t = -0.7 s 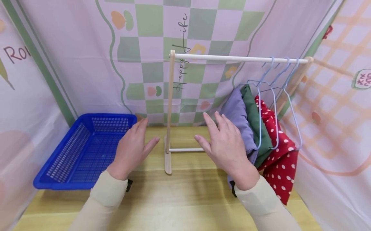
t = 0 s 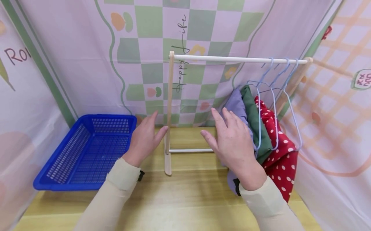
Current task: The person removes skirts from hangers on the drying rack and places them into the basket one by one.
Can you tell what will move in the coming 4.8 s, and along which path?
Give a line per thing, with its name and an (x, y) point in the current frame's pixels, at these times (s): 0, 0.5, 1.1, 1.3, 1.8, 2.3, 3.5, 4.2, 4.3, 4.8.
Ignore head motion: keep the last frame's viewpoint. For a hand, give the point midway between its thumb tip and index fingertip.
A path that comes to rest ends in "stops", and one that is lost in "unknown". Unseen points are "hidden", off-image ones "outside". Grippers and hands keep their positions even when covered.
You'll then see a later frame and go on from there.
lavender skirt: (237, 108) (237, 108) (237, 108) (237, 108) (231, 136) (231, 136) (229, 137) (227, 138) stops
light blue wire hanger: (259, 108) (259, 108) (259, 108) (259, 108) (258, 102) (255, 102) (250, 104) (247, 105) (246, 105) (244, 105)
left hand: (170, 119) (173, 112) (176, 110) (177, 111) (179, 111) (180, 113) stops
right hand: (215, 121) (229, 114) (248, 110) (250, 111) (257, 113) (259, 114) (253, 116) (250, 115) stops

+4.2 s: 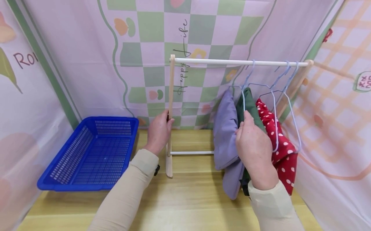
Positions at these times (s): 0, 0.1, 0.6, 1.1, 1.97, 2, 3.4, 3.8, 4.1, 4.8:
lavender skirt: (227, 139) (226, 139) (224, 140) (224, 141) (221, 142) (221, 142) (219, 144) stops
light blue wire hanger: (244, 105) (243, 105) (241, 106) (239, 106) (234, 107) (234, 107) (230, 107) stops
right hand: (250, 117) (250, 116) (247, 116) (245, 117) (241, 118) (241, 118) (237, 118) (237, 114) (236, 110) (234, 104)

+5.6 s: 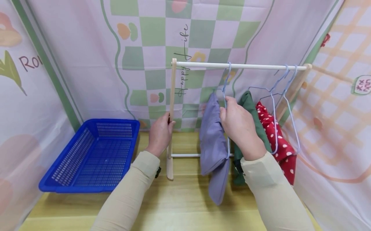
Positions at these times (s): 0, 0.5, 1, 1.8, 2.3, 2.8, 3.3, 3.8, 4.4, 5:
lavender skirt: (214, 144) (211, 145) (210, 145) (204, 147) (202, 147) (198, 147) (196, 147) (193, 148) stops
light blue wire hanger: (225, 107) (223, 106) (220, 106) (215, 106) (211, 106) (207, 105) (204, 105) (201, 105) (199, 104) (197, 104)
right hand: (232, 102) (229, 101) (228, 102) (221, 102) (218, 102) (213, 102) (210, 102) (208, 102) (205, 102) (204, 96)

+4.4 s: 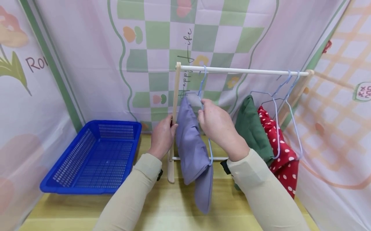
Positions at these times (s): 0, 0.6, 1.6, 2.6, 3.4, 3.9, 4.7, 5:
light blue wire hanger: (202, 107) (200, 107) (202, 113) (206, 119) stops
left hand: (184, 120) (184, 121) (182, 120) (190, 148) stops
right hand: (209, 105) (207, 99) stops

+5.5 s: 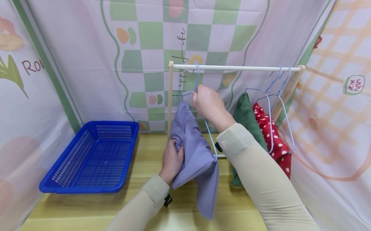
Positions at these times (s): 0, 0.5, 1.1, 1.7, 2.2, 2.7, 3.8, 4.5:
lavender skirt: (195, 153) (194, 154) (191, 155) (185, 152) (180, 149) (174, 144) (160, 138) (151, 139)
left hand: (187, 144) (184, 139) (176, 134) (166, 127) (159, 121) (150, 113) (121, 105) (100, 100)

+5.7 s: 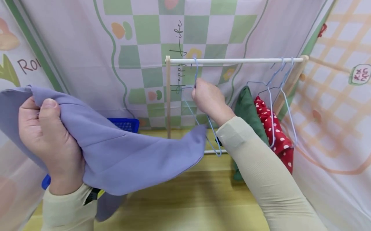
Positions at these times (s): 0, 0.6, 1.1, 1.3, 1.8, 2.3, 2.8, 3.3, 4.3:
lavender skirt: (110, 151) (103, 149) (118, 148) (124, 148) (129, 152) (139, 158) (137, 166) (140, 166) (142, 170)
left hand: (61, 98) (75, 95) (110, 94) (121, 96) (131, 103) (141, 103) (149, 107) (151, 118) (149, 125)

